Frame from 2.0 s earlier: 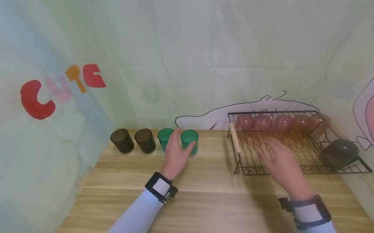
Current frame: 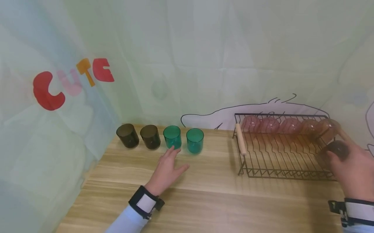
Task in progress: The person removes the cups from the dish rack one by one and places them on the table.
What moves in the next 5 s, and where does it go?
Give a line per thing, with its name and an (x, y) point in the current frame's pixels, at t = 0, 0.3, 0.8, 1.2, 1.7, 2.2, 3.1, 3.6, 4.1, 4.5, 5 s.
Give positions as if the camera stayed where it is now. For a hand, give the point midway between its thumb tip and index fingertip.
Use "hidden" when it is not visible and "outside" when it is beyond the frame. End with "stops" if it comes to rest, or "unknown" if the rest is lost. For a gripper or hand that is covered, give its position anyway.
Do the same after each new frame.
dark smoky glass cup: (333, 154) (311, 145) (269, 140) (250, 140) (231, 142) (219, 146) (213, 149) (213, 146) (214, 138) (215, 139) (218, 139)
left hand: (178, 156) (179, 154) (183, 150) (185, 150) (191, 147) (196, 145) (195, 140) (197, 137) (204, 132) (209, 134) (211, 135)
right hand: (326, 147) (308, 139) (267, 136) (247, 137) (230, 141) (217, 149) (211, 158) (214, 156) (238, 142) (251, 139) (251, 142)

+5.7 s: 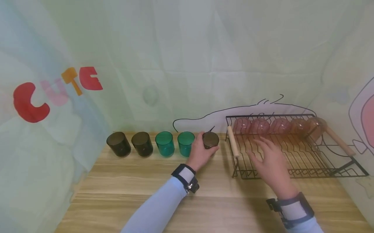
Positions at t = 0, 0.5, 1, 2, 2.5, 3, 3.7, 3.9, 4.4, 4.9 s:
dark smoky glass cup: (210, 142) (210, 142) (207, 149) stops
pink glass cup: (242, 126) (242, 126) (242, 126) (242, 126) (238, 126) (239, 127) (241, 128) (234, 131) (217, 141) (209, 149)
left hand: (203, 138) (203, 138) (201, 136) (176, 160) (177, 168) (179, 165) (184, 160) (185, 156) (181, 148) (185, 144)
right hand: (243, 146) (243, 146) (247, 139) (234, 120) (230, 123) (232, 123) (236, 130) (230, 135) (214, 147) (203, 154)

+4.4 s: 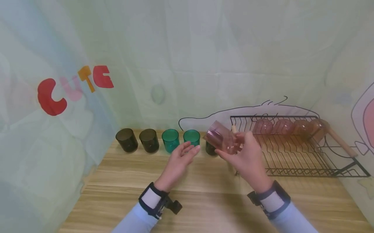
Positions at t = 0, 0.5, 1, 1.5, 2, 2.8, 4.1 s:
pink glass cup: (221, 138) (214, 145) (213, 148) (212, 148) (198, 144) (149, 140) (123, 157)
left hand: (187, 143) (191, 141) (194, 140) (193, 140) (184, 137) (139, 136) (116, 151)
right hand: (219, 144) (208, 150) (205, 153) (206, 152) (213, 151) (243, 137) (244, 142)

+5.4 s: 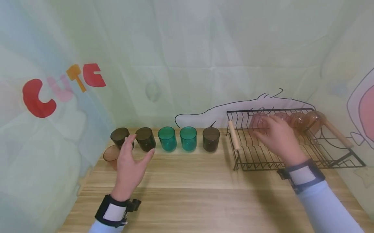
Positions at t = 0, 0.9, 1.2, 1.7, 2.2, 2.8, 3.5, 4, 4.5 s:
pink glass cup: (259, 120) (256, 121) (256, 121) (256, 121) (257, 121) (246, 122) (220, 135) (212, 140) (210, 143)
left hand: (138, 142) (187, 158) (192, 163) (193, 163) (193, 159) (192, 153) (190, 146) (192, 140) (194, 139)
right hand: (248, 125) (247, 118) (247, 117) (247, 118) (246, 123) (242, 122) (220, 139) (211, 147) (209, 150)

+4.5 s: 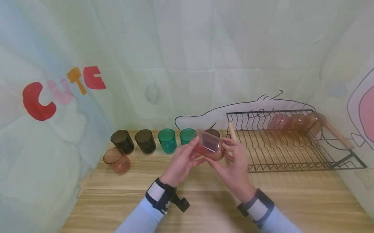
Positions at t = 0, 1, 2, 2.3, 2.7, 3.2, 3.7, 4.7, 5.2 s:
pink glass cup: (209, 145) (193, 146) (153, 155) (141, 157) stops
left hand: (194, 141) (177, 140) (146, 149) (134, 151) (131, 152) (129, 150) (129, 151) (168, 147) (182, 157)
right hand: (208, 152) (221, 144) (246, 135) (245, 137) (244, 138) (243, 139) (244, 139) (262, 119) (263, 118)

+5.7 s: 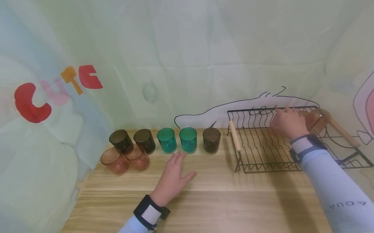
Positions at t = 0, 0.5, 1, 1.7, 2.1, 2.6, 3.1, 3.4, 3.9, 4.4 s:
pink glass cup: (276, 120) (277, 120) (272, 119) (249, 124) (236, 133) (218, 140) (210, 142) (210, 144) (209, 146) (201, 145)
left hand: (184, 160) (184, 161) (185, 160) (181, 150) (183, 146) (186, 144) (192, 141) (193, 140) (192, 140) (187, 140)
right hand: (265, 118) (267, 118) (264, 116) (242, 122) (231, 134) (217, 143) (208, 148) (207, 149) (206, 153) (204, 153)

